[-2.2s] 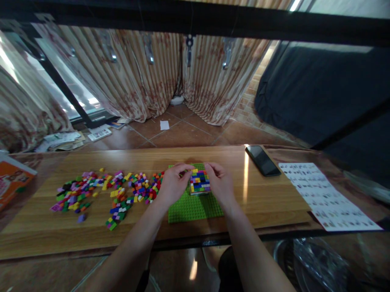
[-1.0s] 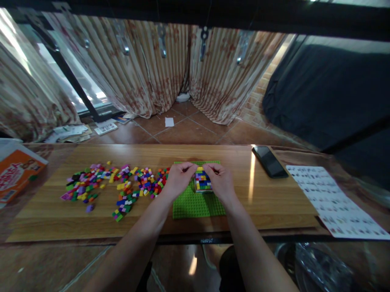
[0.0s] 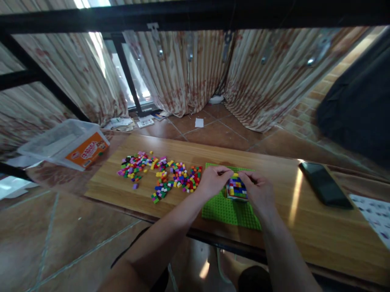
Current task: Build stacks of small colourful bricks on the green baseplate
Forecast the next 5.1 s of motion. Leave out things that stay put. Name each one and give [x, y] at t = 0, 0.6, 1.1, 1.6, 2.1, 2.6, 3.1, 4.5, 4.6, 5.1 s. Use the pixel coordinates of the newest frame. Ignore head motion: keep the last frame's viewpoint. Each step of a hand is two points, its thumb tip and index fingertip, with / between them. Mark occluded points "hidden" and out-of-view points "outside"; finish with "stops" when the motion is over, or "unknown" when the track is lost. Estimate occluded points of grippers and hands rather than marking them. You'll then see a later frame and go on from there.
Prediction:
yellow brick: hidden hidden hidden [197, 171] [234, 174] stops
left hand: [233, 173]/[237, 177] [176, 157]/[179, 159] [153, 170]/[151, 170] [193, 173]/[192, 175] [231, 175]/[229, 181] [238, 176]/[235, 179] [229, 171]/[230, 176] [234, 173]/[235, 177] stops
right hand: [240, 173]/[236, 175] [240, 174]/[239, 172] [239, 174]/[238, 172] [251, 169]/[247, 167] [241, 177]/[239, 174] [240, 178]/[237, 176] [240, 177]/[237, 176] [239, 173]/[237, 173] stops

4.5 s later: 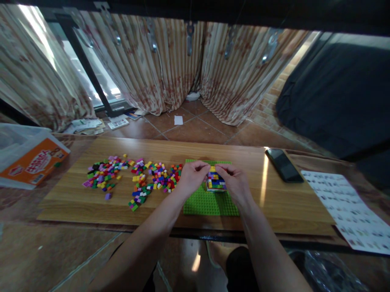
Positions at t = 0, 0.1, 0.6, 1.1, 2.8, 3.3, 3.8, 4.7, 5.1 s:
left hand: [211, 167]/[213, 171] [212, 167]/[213, 171] [210, 167]/[213, 171] [211, 173]/[213, 171] [124, 168]/[132, 161] [128, 167]/[133, 168] [140, 160]/[138, 161] [168, 165]/[170, 166] [197, 170]/[199, 173]
right hand: [215, 167]/[214, 167] [215, 167]/[215, 167] [216, 167]/[215, 167] [218, 166]/[215, 168] [226, 163]/[225, 163] [226, 163]/[226, 163] [227, 164]/[225, 164] [221, 164]/[219, 162] [200, 177]/[196, 169]

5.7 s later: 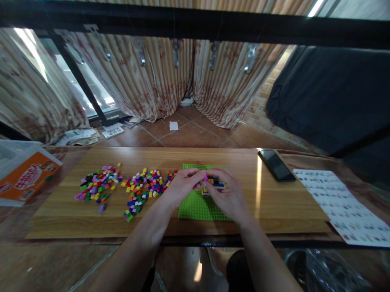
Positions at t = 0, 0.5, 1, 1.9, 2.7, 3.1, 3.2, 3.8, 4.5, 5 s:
pink brick: [205, 178] [217, 173] [219, 173] [217, 174] [218, 174] [216, 173] [216, 173] [226, 169] [217, 174] [217, 174]
left hand: [208, 173]/[205, 182] [201, 173]/[205, 173] [202, 176]/[206, 174] [202, 178]/[206, 174] [206, 179]/[209, 170] stops
right hand: [206, 181]/[205, 174] [216, 177]/[216, 171] [213, 178]/[213, 172] [220, 174]/[218, 170] [214, 177]/[211, 172] [214, 176]/[211, 173] [215, 175]/[212, 172] [222, 171]/[224, 167] [220, 175]/[214, 171] [219, 175]/[216, 169]

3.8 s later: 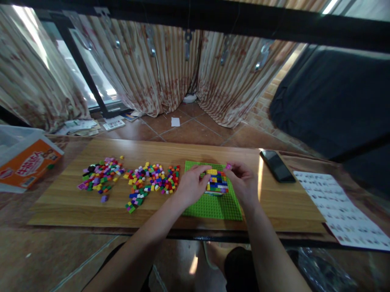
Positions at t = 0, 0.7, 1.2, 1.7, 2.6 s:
pink brick: [229, 166] [220, 171] stops
right hand: [225, 168]/[227, 165] [222, 172]/[217, 168] stops

